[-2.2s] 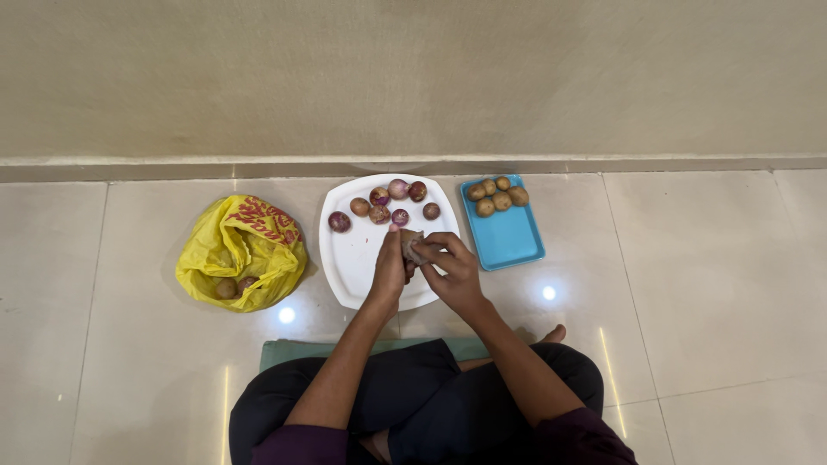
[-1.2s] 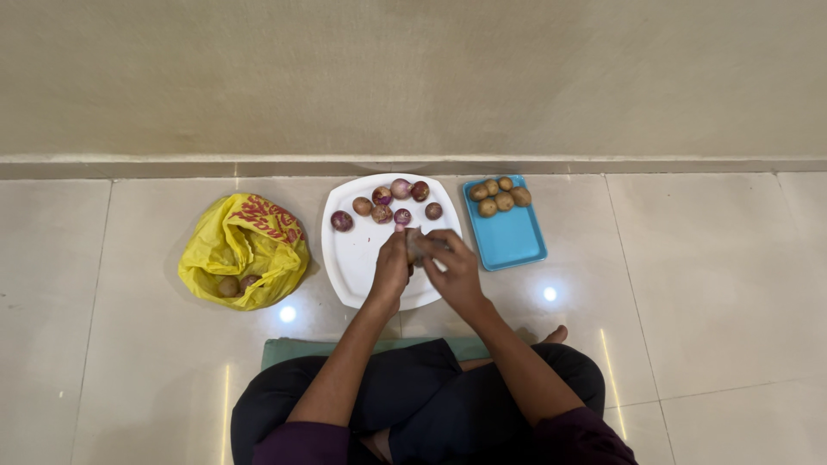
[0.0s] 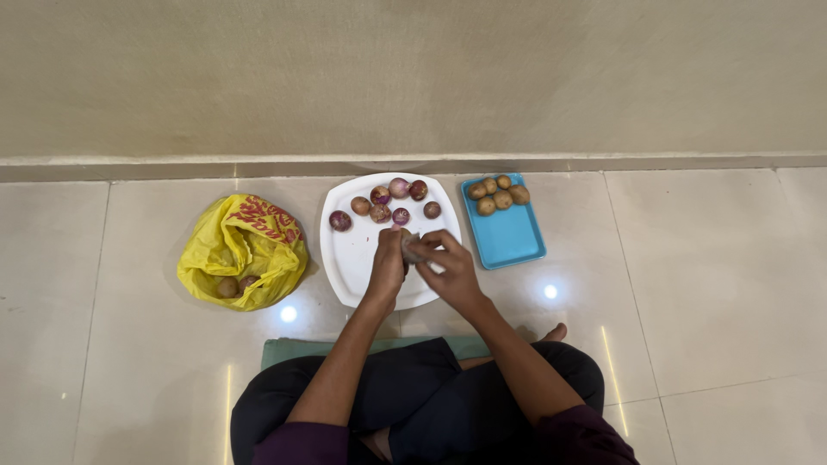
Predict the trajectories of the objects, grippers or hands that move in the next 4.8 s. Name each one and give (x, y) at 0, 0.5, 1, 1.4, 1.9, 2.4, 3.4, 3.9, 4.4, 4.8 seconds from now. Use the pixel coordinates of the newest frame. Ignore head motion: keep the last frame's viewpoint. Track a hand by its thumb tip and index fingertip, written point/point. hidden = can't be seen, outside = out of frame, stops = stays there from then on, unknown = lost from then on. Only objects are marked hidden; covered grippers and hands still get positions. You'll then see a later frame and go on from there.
small grey scrubbing cloth: (412, 248) (415, 239) (413, 244) (423, 234) (410, 248) (420, 236) (415, 241) (418, 240) (420, 238) (410, 250)
right hand: (420, 263)/(411, 245) (425, 251)/(422, 236) (421, 257)/(417, 242) (428, 244)/(424, 227) (418, 263)/(411, 244) (425, 249)/(422, 230) (425, 255)/(420, 236) (425, 253)/(421, 233) (425, 253)/(424, 236) (417, 268)/(411, 248)

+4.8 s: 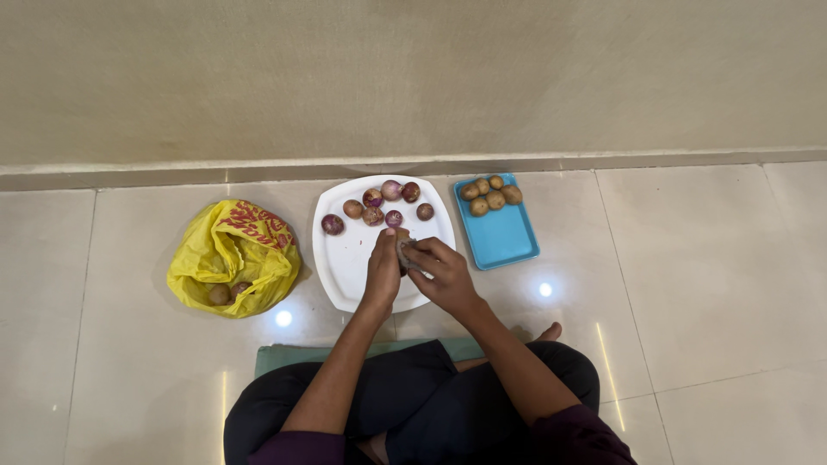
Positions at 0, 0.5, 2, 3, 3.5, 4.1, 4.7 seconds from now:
small grey scrubbing cloth: (404, 253) (417, 237) (405, 254) (406, 253) (418, 240) stops
right hand: (412, 270)/(405, 251) (421, 248)/(420, 230) (412, 266)/(404, 251) (415, 264)/(406, 248) (423, 248)/(420, 230) stops

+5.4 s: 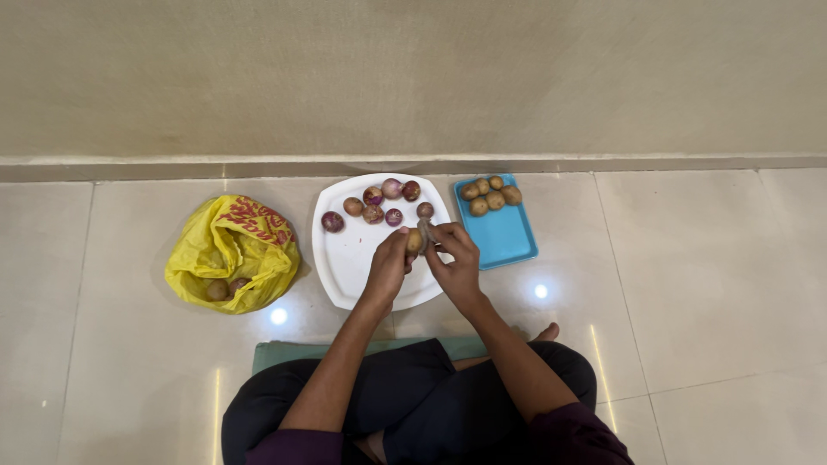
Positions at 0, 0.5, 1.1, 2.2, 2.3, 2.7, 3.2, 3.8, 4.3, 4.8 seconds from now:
small grey scrubbing cloth: (424, 234) (412, 247) (413, 245) (424, 233) (417, 240) (407, 250) (420, 236) (421, 235) (412, 245) (413, 244)
left hand: (404, 226)/(419, 246) (396, 228)/(410, 238) (396, 229)/(414, 237) (401, 229)/(421, 245) (394, 226)/(419, 238) (392, 234)/(412, 236) (395, 228)/(409, 244) (395, 227)/(412, 244) (394, 231)/(412, 244) (392, 229)/(411, 230)
right hand: (427, 242)/(425, 223) (419, 259)/(414, 242) (418, 260)/(415, 240) (428, 242)/(426, 224) (425, 250)/(423, 236) (415, 264)/(408, 247) (423, 249)/(422, 231) (425, 245)/(425, 226) (419, 257)/(412, 238) (420, 256)/(419, 242)

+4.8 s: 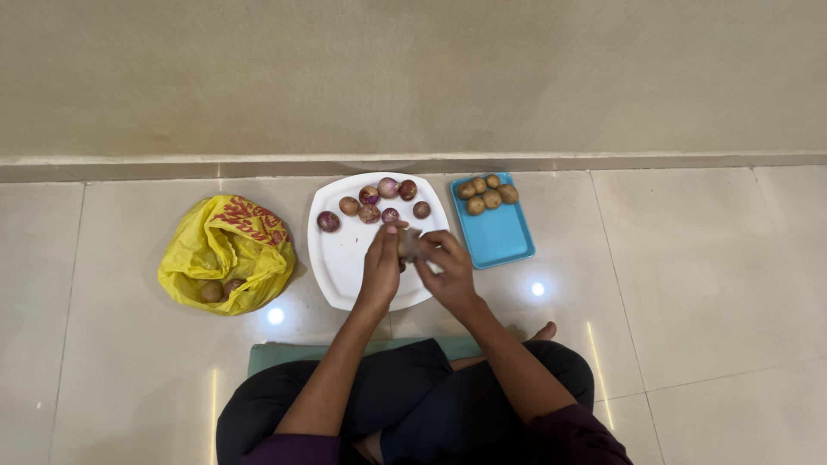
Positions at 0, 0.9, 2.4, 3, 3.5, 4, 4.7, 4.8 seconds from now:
left hand: (390, 229)/(409, 230) (391, 225)/(407, 249) (391, 224)/(412, 224) (404, 236)/(413, 229) (390, 233)/(407, 226) (385, 231)/(406, 240) (388, 234)/(409, 241) (389, 230)/(407, 247)
right hand: (418, 257)/(418, 243) (419, 249)/(419, 229) (421, 245)/(420, 229) (423, 242)/(421, 226) (413, 248)/(409, 232) (408, 262)/(403, 248) (409, 265)/(405, 248) (418, 246)/(417, 229)

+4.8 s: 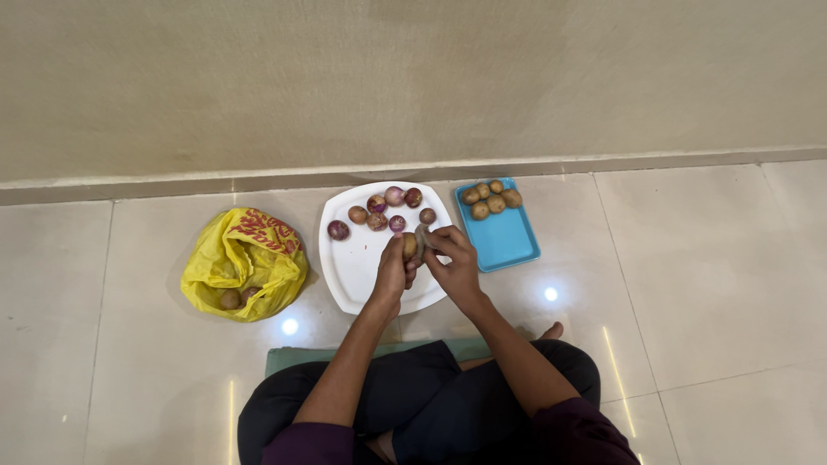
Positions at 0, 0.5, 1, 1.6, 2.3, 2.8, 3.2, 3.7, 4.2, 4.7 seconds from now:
right hand: (425, 248)/(424, 232) (418, 267)/(415, 251) (426, 254)/(427, 237) (430, 252)/(430, 238) (428, 257)/(426, 244) (432, 253)/(428, 236) (432, 253)/(432, 240) (424, 267)/(418, 249) (430, 256)/(428, 242) (427, 262)/(421, 247)

